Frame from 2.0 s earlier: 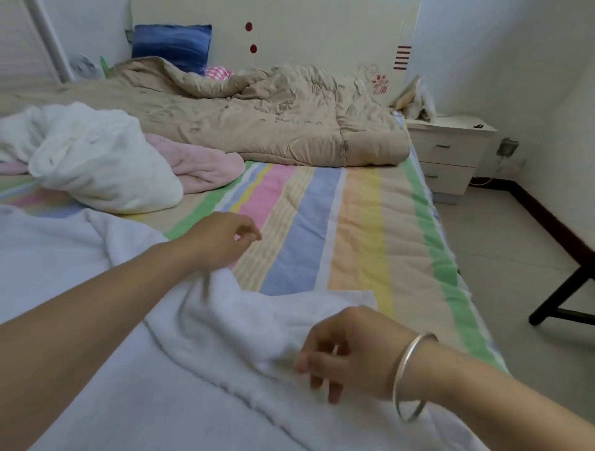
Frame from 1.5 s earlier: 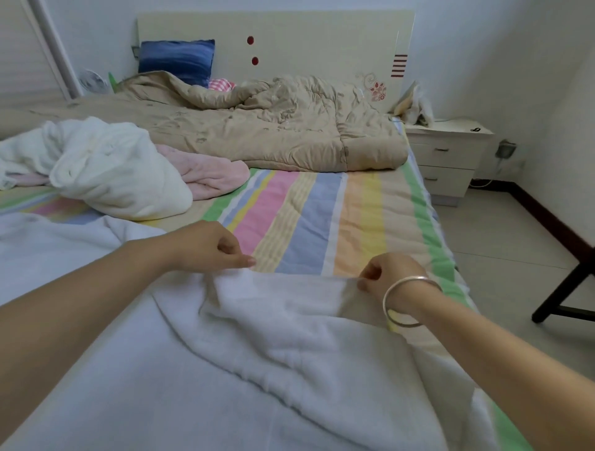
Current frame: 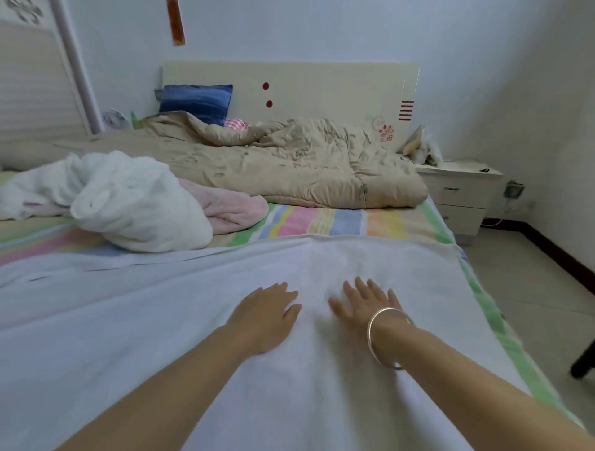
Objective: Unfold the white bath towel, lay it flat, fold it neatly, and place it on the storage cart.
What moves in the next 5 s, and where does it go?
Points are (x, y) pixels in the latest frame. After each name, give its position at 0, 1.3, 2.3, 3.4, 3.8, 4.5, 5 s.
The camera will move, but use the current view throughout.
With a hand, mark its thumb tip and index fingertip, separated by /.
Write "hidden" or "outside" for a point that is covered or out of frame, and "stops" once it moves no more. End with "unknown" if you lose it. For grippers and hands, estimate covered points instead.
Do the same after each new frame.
white bath towel: (251, 335) outside outside outside outside outside outside
left hand: (297, 301)/(298, 284) outside outside outside outside outside outside
right hand: (331, 298)/(345, 278) outside outside outside outside outside outside

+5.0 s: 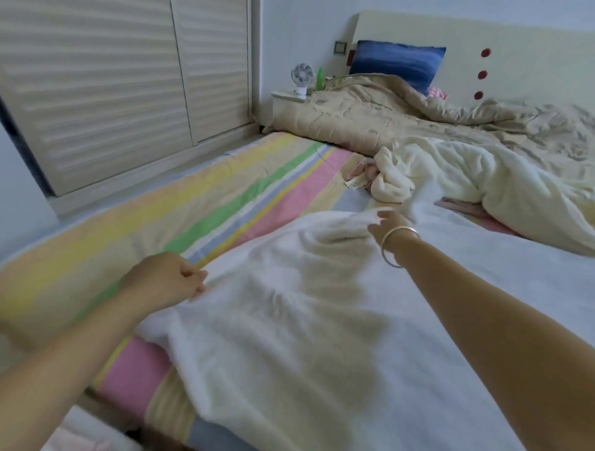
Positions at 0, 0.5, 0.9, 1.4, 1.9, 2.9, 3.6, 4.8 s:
white bath towel: (428, 335) (382, 326) (327, 315) (318, 315) (370, 317) outside outside (580, 323)
left hand: (207, 271)/(199, 291) (190, 276)/(164, 288) (162, 306)/(174, 321) (152, 317)/(122, 325) (205, 288)/(211, 258) outside outside (557, 262)/(560, 251)
right hand: (369, 227)/(378, 215) (285, 236)/(264, 216) (276, 200)/(275, 203) (260, 218)/(257, 214) (226, 315)/(241, 281) outside unknown

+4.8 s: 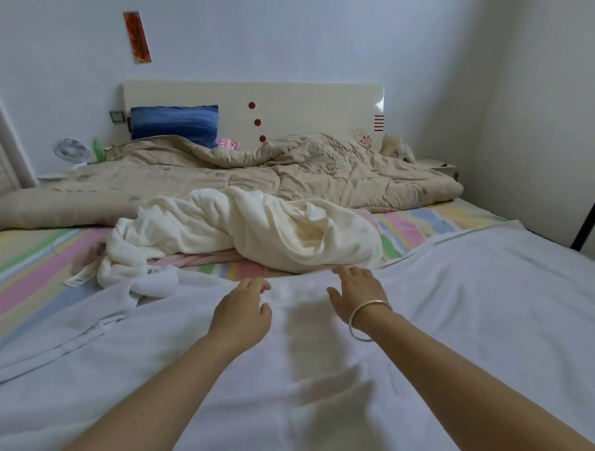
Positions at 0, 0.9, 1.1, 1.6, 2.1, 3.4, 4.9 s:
white bath towel: (307, 353) (306, 315) (294, 315) (286, 306) (275, 327) (101, 344) (93, 337)
crumpled cream towel: (251, 231) (258, 224) (258, 216) stops
left hand: (265, 299)/(270, 284) (254, 279)/(257, 281) (236, 284)/(240, 286) (211, 244)/(207, 244) (237, 270)/(238, 266) outside (13, 304)/(11, 295)
right hand: (330, 284)/(335, 266) (312, 243)/(309, 237) (311, 265)/(305, 262) (297, 235)/(296, 232) (274, 266)/(280, 253) (82, 251)/(82, 245) (47, 245)/(53, 227)

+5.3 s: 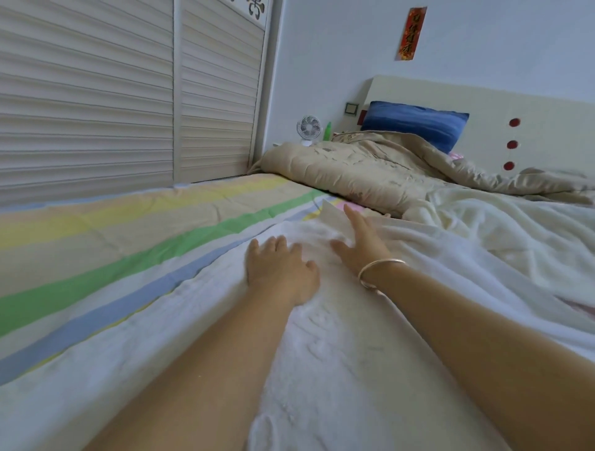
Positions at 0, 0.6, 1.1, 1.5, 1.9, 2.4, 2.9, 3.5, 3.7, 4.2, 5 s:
white bath towel: (372, 353) outside hidden hidden hidden hidden hidden hidden hidden hidden hidden
left hand: (309, 256)/(296, 239) outside/(236, 408) unknown

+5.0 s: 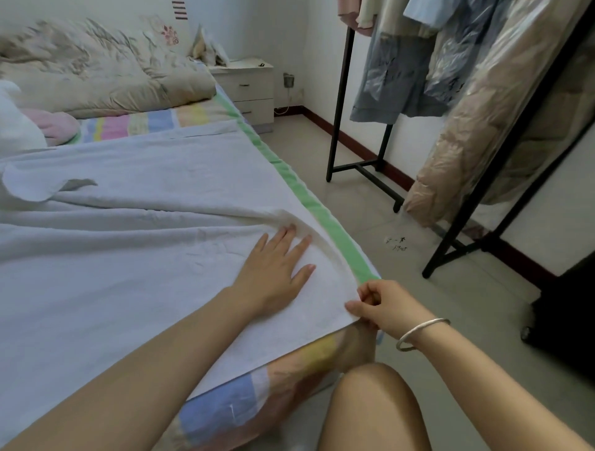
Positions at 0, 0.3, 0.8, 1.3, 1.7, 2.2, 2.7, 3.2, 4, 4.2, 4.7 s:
white bath towel: (139, 256) (154, 250) (89, 282) (45, 305) outside (71, 257) (75, 237) (105, 245) (138, 208) (135, 193) (146, 184)
left hand: (314, 262)/(309, 230) (325, 257)/(316, 227) (249, 278)/(250, 249) outside outside (118, 208)/(122, 193) (114, 201)/(124, 191) (131, 201)/(137, 194) (184, 151)/(184, 143) (164, 142)/(168, 130) (168, 157)/(172, 156)
right hand: (344, 305)/(357, 306) (351, 302)/(361, 301) (296, 282)/(299, 222) outside outside (180, 198)/(179, 202) (176, 209)/(179, 204) (241, 164)/(243, 159) (235, 152)/(243, 166) (217, 147)/(215, 154) (190, 133)/(188, 128)

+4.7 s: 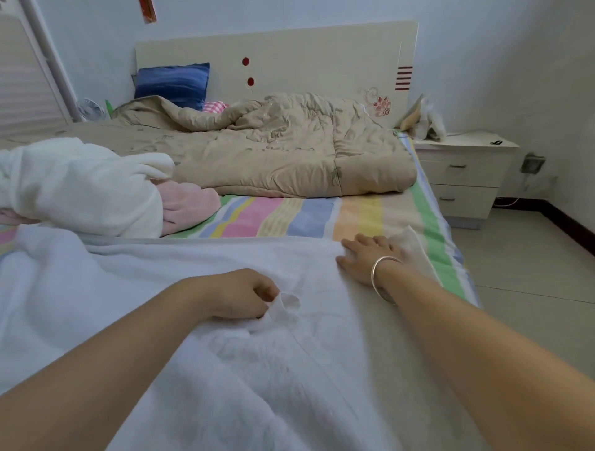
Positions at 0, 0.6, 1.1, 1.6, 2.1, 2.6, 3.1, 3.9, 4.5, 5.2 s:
white bath towel: (223, 344) (250, 344) (251, 327) (278, 312) (272, 317) (260, 319) outside outside hidden hidden
left hand: (273, 312)/(283, 309) (328, 229)/(319, 226) (280, 253)/(279, 253) (294, 230)/(298, 234) (292, 239)/(292, 241) (297, 250)/(308, 236) outside unknown
right hand: (341, 256)/(344, 241) (338, 234)/(341, 254) (386, 237)/(391, 248) (399, 243)/(418, 258) (402, 240)/(415, 247) (410, 245)/(425, 249) (461, 385)/(477, 430) outside unknown

